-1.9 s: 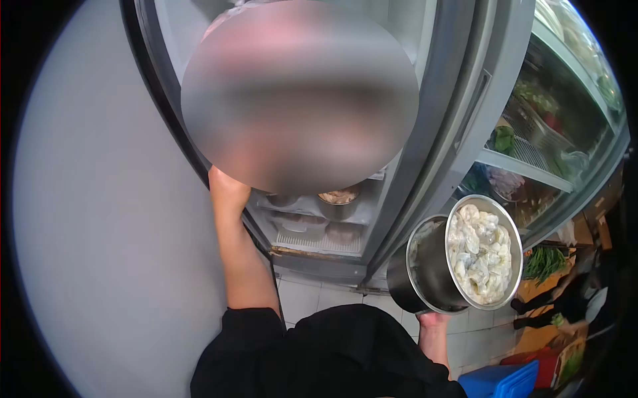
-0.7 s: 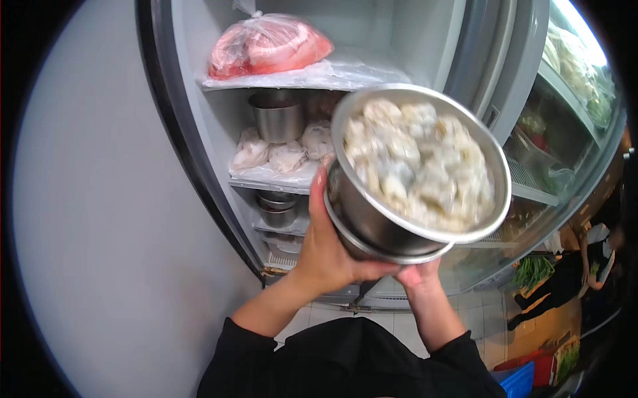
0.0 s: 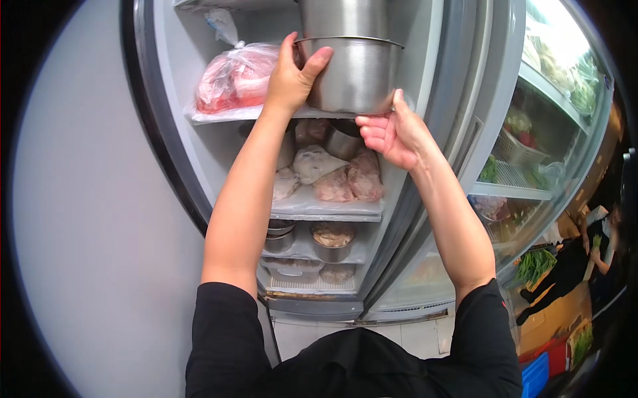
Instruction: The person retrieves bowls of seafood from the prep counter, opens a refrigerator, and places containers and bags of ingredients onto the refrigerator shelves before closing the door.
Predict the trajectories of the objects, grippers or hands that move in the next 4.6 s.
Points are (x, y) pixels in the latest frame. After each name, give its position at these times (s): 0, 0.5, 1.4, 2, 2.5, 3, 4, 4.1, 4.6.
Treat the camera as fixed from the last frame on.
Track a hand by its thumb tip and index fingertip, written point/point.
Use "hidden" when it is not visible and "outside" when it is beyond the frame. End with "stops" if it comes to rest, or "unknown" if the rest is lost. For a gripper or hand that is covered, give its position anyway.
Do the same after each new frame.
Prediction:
stacked steel bowls of shrimp: (349, 52) (346, 63) (320, 43) (374, 46) (374, 46) (374, 46) (374, 46) (374, 46) hidden
steel bowl of red meat: (279, 147) (279, 147) (279, 147) (263, 149) (338, 121) (356, 100) (379, 76) (379, 76) hidden
knotted plastic bag of raw pork: (237, 80) (237, 80) (237, 80) (237, 80) (237, 80) (237, 80) (284, 77) (289, 106) (359, 316)
left hand: (330, 51)/(293, 32) (345, 104)/(326, 99) (301, 118)/(294, 112) (270, 169)/(250, 171) (297, 115)/(270, 110) (330, 66)/(319, 43) (242, 7)/(229, 14) (236, 24)/(221, 32) (379, 283)/(376, 273)
right hand: (399, 86)/(362, 107) (344, 75)/(329, 54) (297, 63)/(296, 44) (373, 300)/(372, 292) (410, 365)/(410, 366) (403, 358)/(402, 359) (406, 353)/(405, 353) (409, 346)/(408, 345) (376, 286)/(363, 285)

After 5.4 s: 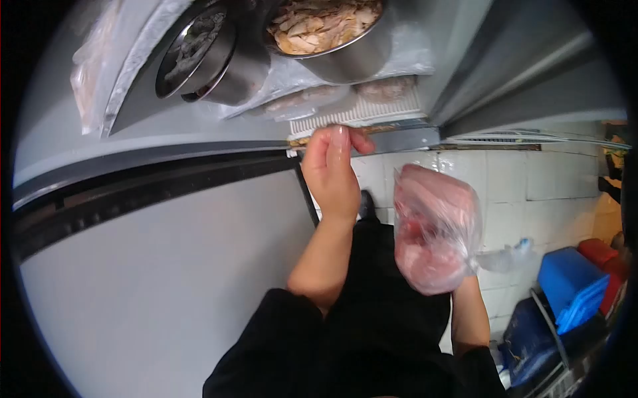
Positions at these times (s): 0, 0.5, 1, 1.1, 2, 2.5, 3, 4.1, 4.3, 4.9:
knotted plastic bag of raw pork: (436, 229) (388, 227) (395, 228) (398, 230) (418, 211) (289, 123) (168, 75) hidden hidden hidden
stacked steel bowls of squid: (211, 58) (211, 58) (211, 58) (211, 58) (255, 163) (269, 200) (268, 200) (265, 200) stops
left hand: (344, 133)/(357, 140) (305, 144)/(316, 151) (230, 128)/(212, 124) (216, 110)/(189, 109) (255, 200)/(237, 192) (273, 224)/(259, 213) (277, 228)/(258, 212) (278, 234)/(262, 219) (279, 232)/(263, 218) (276, 227)/(256, 212)
right hand: (439, 225)/(434, 211) (389, 218)/(381, 212) (394, 217)/(385, 211) (396, 218)/(387, 213) (413, 199)/(400, 187) (256, 125)/(240, 116) (136, 41)/(141, 30) (146, 62)/(152, 34) (157, 58)/(159, 36) (166, 46)/(169, 27)

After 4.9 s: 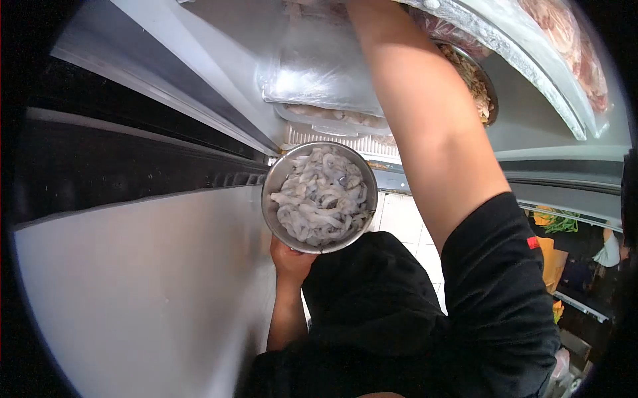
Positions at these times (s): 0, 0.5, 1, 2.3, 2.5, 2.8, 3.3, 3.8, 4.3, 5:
stacked steel bowls of squid: (319, 197) (316, 200) (318, 200) (318, 203) (317, 204) (321, 185) (376, 57) (386, 38) stops
steel bowl of sliced cooked chicken: (471, 85) (471, 85) (471, 85) (471, 85) (471, 85) (471, 85) (471, 85) (471, 85) (495, 119) (499, 192)
plastic bag of dark red meat: (454, 32) (454, 32) (454, 32) (454, 32) (454, 32) hidden hidden hidden hidden (471, 63)
left hand: (323, 234)/(298, 211) (320, 239)/(300, 220) (322, 239)/(298, 219) (313, 241)/(291, 223) (309, 241)/(281, 221) (312, 234)/(277, 214) (365, 90)/(344, 84) (366, 72)/(342, 59) (451, 117)/(447, 91) (473, 73)/(497, 52)
right hand: outside outside outside (365, 50)/(400, 40) (363, 47)/(398, 32) (388, 121)/(396, 102) (420, 231)/(419, 222) (447, 189)/(454, 174) (467, 124)/(487, 119) (468, 224)/(481, 219)

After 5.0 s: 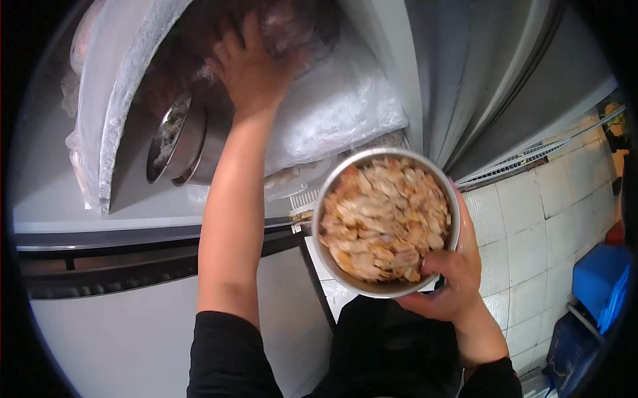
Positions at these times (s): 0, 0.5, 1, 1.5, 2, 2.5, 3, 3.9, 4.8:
steel bowl of sliced cooked chicken: (386, 223) (397, 245) (398, 244) (407, 256) (404, 253) (402, 250) (302, 97) hidden (292, 118)
plastic bag of dark red meat: (297, 32) (294, 35) (293, 36) (285, 45) (271, 43) (280, 40) hidden hidden hidden
gray refrigerator door: (150, 328) (150, 328) (150, 328) (150, 328) (150, 328) (150, 328) (150, 328) (150, 328) (138, 313)
left hand: (296, 43)/(253, 6) (275, 46)/(245, 24) (269, 54)/(242, 44) (223, 18)/(202, 21) (288, 79)/(259, 72) (287, 94)/(270, 77) (304, 236)/(303, 230) (401, 352)/(398, 350) (424, 315)/(422, 303)
right hand: (394, 284)/(427, 262) (409, 291)/(434, 272) (408, 290)/(434, 272) (411, 296)/(436, 279) (408, 299)/(438, 282) (414, 316)/(447, 289) (278, 133)/(292, 96) (535, 275)/(536, 271) (541, 269)/(541, 272)

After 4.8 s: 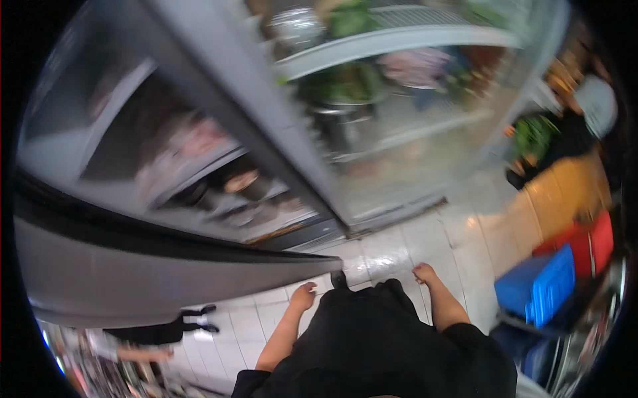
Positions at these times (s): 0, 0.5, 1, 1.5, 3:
left hand: (313, 288)/(312, 282) (344, 242)/(342, 238) (444, 284)/(444, 280) (493, 326)/(493, 321) unknown
right hand: (411, 269)/(413, 271) (428, 326)/(421, 331) (380, 373)/(375, 370) outside unknown

